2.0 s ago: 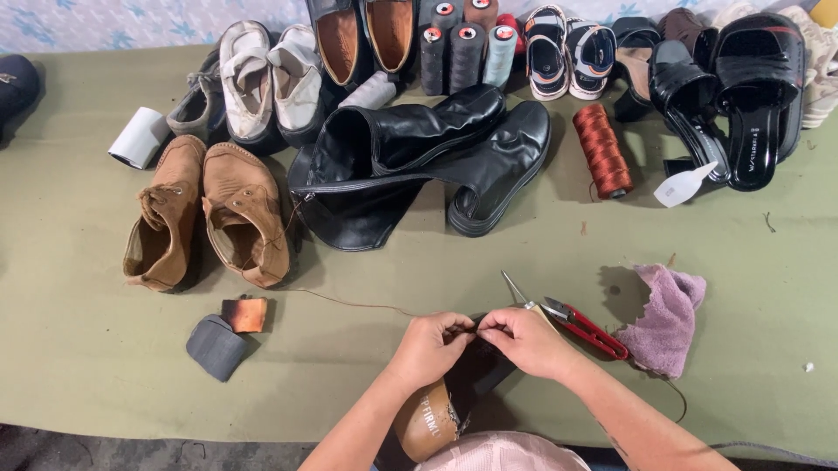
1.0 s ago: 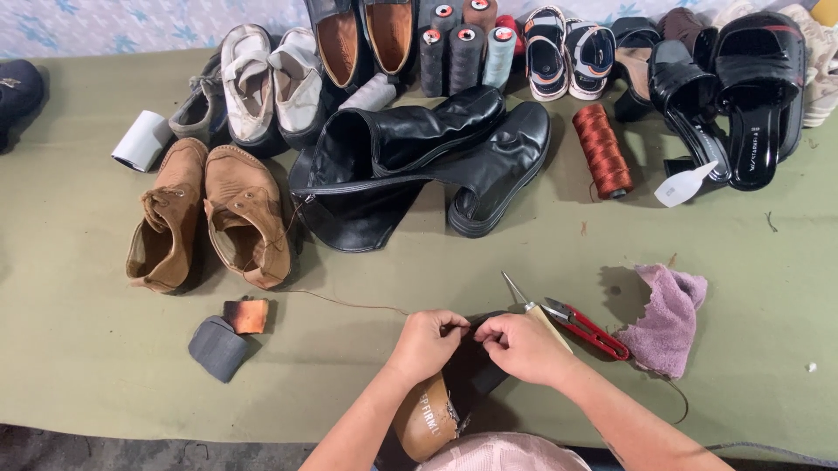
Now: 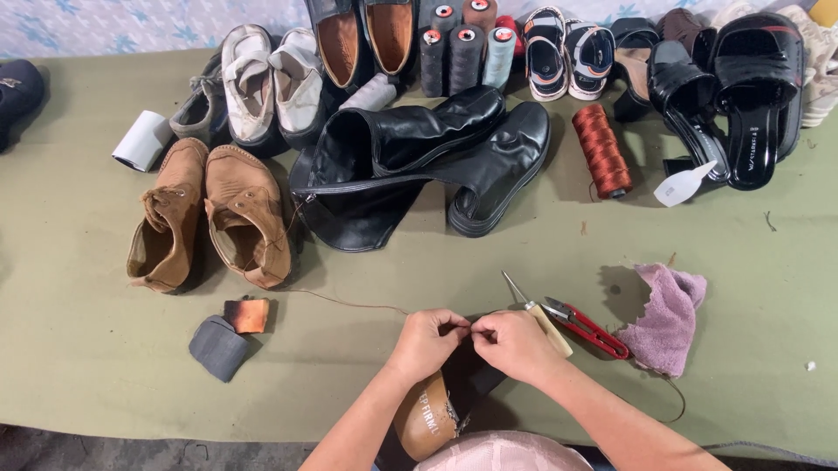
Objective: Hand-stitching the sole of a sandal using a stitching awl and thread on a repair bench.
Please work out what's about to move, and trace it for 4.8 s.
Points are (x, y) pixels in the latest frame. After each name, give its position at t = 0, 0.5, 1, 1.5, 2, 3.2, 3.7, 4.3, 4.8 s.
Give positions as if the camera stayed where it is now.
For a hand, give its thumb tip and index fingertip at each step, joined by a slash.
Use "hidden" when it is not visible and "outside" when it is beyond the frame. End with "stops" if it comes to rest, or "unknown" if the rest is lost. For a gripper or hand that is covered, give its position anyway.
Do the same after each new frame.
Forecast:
long brown stitching thread: (469, 330) (478, 328) (472, 325) (460, 321) (459, 321) (462, 336) (475, 341) (470, 341) (480, 346)
left hand: (463, 331)/(469, 324) (463, 335)/(473, 331) (461, 335)/(466, 326) (445, 328)/(451, 318) (447, 324)/(451, 323) stops
right hand: (474, 337)/(475, 338) (513, 345)/(511, 349) (481, 325)/(490, 342) (474, 319)/(471, 326) (686, 285)/(678, 287) (470, 350)/(491, 351) (524, 350)/(543, 358) (487, 366)/(506, 373) (697, 387)/(689, 379)

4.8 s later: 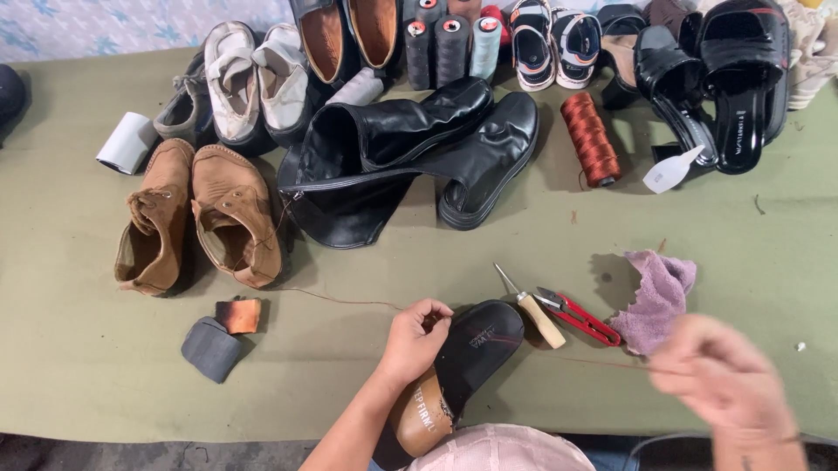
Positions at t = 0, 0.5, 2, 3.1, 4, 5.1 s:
wooden-handled stitching awl: (529, 306) (529, 306) (529, 306) (529, 306) (529, 306) (522, 335)
long brown stitching thread: (474, 338) (460, 326) (455, 325) (456, 325) (447, 323) (450, 321)
left hand: (445, 320)/(450, 319) (427, 312)/(433, 317) (440, 308)/(408, 329) (452, 281)/(445, 297) (213, 325)/(203, 319) (430, 333)/(433, 319)
right hand: (689, 370)/(681, 363) (837, 282)/(831, 274) (490, 362)/(502, 371) (464, 351)/(471, 359) (586, 342)/(585, 342) (538, 362)/(534, 363)

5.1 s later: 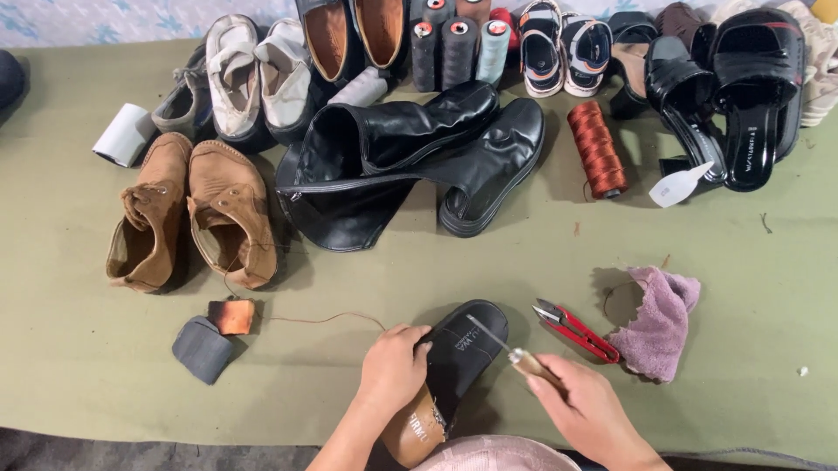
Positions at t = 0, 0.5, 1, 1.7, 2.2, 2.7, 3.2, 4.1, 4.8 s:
wooden-handled stitching awl: (517, 357) (497, 367) (497, 367) (494, 364) (490, 364) (480, 353) (473, 348) (477, 350) (478, 356)
long brown stitching thread: (439, 331) (439, 331) (439, 331) (439, 331) (439, 331) (439, 331) (439, 331) (402, 331) (428, 308)
left hand: (423, 344)/(427, 329) (441, 336)/(442, 327) (442, 334)/(441, 325) (442, 333)/(442, 324) (442, 333)/(441, 323) (442, 332)/(438, 321) (442, 332)/(437, 322) (408, 335)/(390, 363) (417, 300)/(422, 296)
right hand: (533, 380)/(529, 381) (517, 386)/(503, 358) (512, 386)/(496, 352) (509, 383)/(494, 351) (504, 385)/(489, 350) (496, 378)/(483, 341) (484, 364)/(472, 337) (484, 367)/(472, 340) (484, 375)/(472, 344)

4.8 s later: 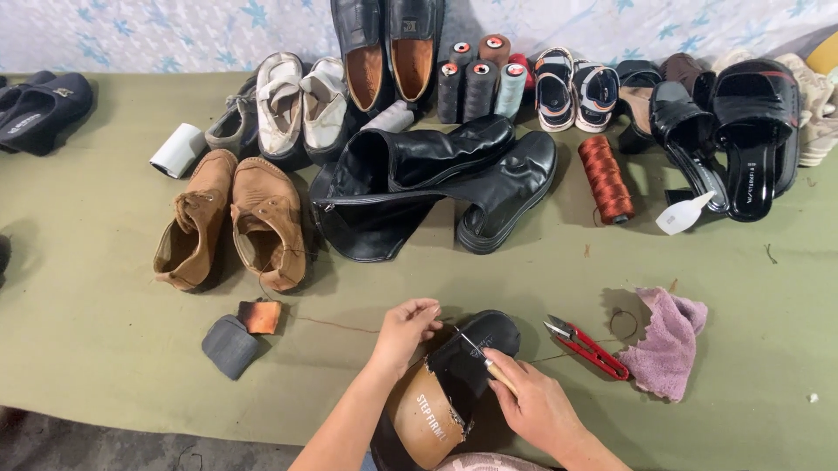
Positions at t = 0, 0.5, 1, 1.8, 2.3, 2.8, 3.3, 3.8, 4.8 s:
long brown stitching thread: (443, 322) (449, 319) (453, 316) (457, 316) (446, 317) (445, 306) (451, 328) (447, 335) (454, 342)
left hand: (434, 309)/(439, 307) (450, 309)/(451, 325) (456, 311)/(454, 319) (460, 307)/(461, 316) (444, 311)/(444, 320) (453, 326)/(454, 301) (457, 338)/(462, 336) (453, 341)/(444, 353) (455, 343)/(451, 346)
right hand: (496, 385)/(486, 354) (496, 384)/(487, 354) (496, 384)/(486, 355) (496, 383)/(487, 352) (499, 383)/(490, 351) (501, 383)/(490, 353) (501, 379)/(488, 352) (493, 377)/(483, 353) (510, 399)/(497, 364)

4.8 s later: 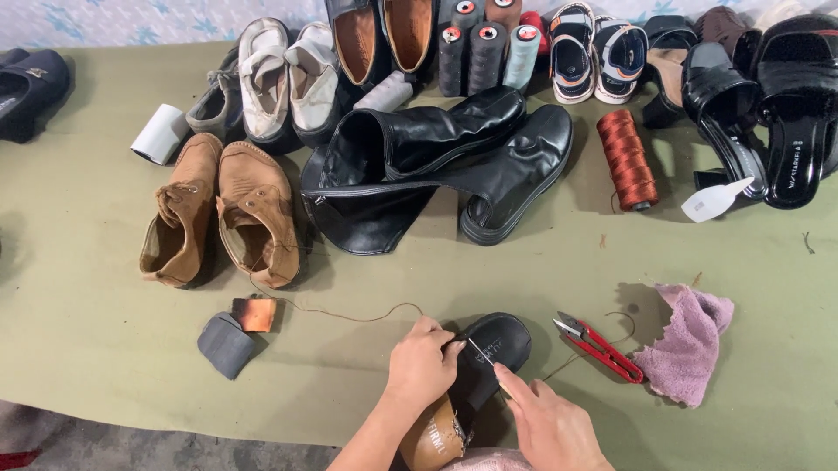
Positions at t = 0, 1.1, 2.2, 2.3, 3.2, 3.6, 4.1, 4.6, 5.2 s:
black slide sandal with tan strap: (461, 392) (463, 396) (460, 403) (461, 404) (456, 397) (454, 400) (450, 402) (452, 403) (443, 418)
wooden-handled stitching awl: (500, 375) (514, 392) (552, 398) (578, 384) (541, 350) stops
long brown stitching thread: (457, 338) (474, 335) (481, 343) (484, 344) (476, 350) (476, 344) (485, 344) (498, 349) (499, 351)
left hand: (457, 344)/(452, 346) (476, 342)/(472, 336) (479, 339)/(473, 351) (481, 339)/(472, 353) (469, 349)/(472, 356) (459, 345)/(480, 345) (460, 345)/(482, 348) (482, 353)/(486, 355) (501, 351)/(501, 361)
right hand: (514, 405)/(501, 368) (517, 400)/(509, 363) (556, 405)/(543, 363) (576, 389)/(571, 349) (488, 362)/(493, 366) (476, 356)/(485, 357) (493, 341)/(510, 363) (515, 344)/(533, 365) (492, 374)/(497, 350)

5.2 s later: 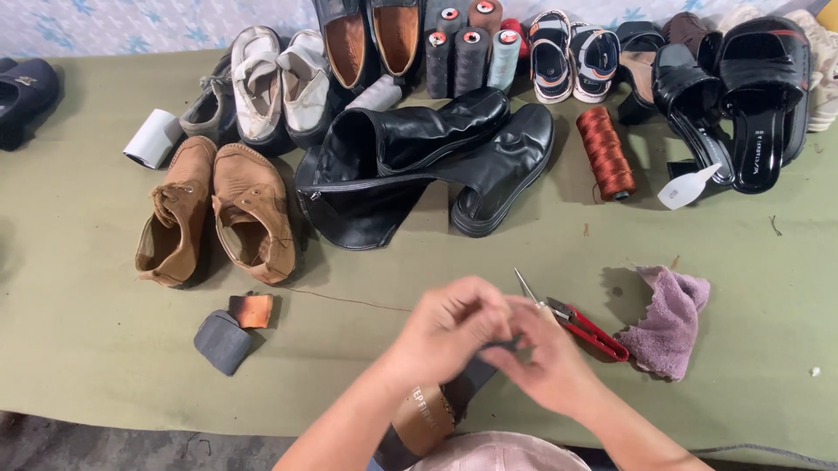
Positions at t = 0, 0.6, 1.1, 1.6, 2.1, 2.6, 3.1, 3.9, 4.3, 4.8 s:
black slide sandal with tan strap: (452, 389) (452, 389) (443, 373) (442, 376) (440, 372) (443, 372) (442, 373) (446, 368) (449, 365) (453, 363)
long brown stitching thread: (498, 321) (470, 325) (467, 325) (464, 325) (461, 325) (469, 331) (465, 326) (468, 319) stops
left hand: (500, 312)/(500, 323) (326, 285)/(311, 252) unknown
right hand: (491, 347)/(494, 325) (693, 330)/(700, 320) (499, 352)/(499, 339) (495, 341)/(496, 324) (473, 340)/(486, 340) (479, 350)/(486, 351) (482, 351)/(487, 356) (475, 366)/(475, 370) (472, 357)/(477, 366) (472, 352)/(486, 365)

